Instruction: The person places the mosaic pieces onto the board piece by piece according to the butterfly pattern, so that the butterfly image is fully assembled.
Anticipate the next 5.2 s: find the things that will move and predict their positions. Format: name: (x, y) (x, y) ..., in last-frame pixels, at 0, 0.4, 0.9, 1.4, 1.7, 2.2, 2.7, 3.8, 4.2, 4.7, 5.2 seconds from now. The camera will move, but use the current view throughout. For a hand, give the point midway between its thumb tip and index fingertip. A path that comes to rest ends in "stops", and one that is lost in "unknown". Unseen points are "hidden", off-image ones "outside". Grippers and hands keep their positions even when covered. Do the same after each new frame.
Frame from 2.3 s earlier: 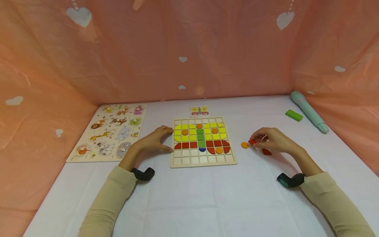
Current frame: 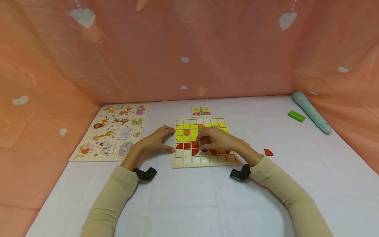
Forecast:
orange round mosaic piece: (247, 145) (247, 145) (246, 145) (237, 141) (205, 141) (187, 151) stops
right hand: (197, 147) (232, 138) (244, 146) (234, 143) (203, 143) (184, 152) (183, 153) (226, 139) (265, 144) (264, 152) (263, 151)

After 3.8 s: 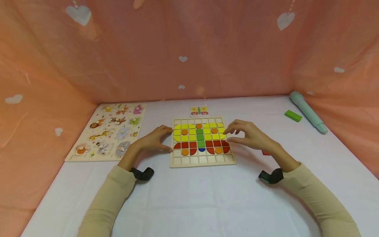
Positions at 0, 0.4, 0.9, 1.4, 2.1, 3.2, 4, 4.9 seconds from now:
red quarter-circle mosaic piece: (265, 153) (265, 153) (265, 151) (266, 149) (267, 150) (184, 145) (175, 150) (177, 152)
right hand: (224, 139) (262, 144) (261, 152) (261, 150) (263, 150) (181, 145) (171, 151) (173, 153)

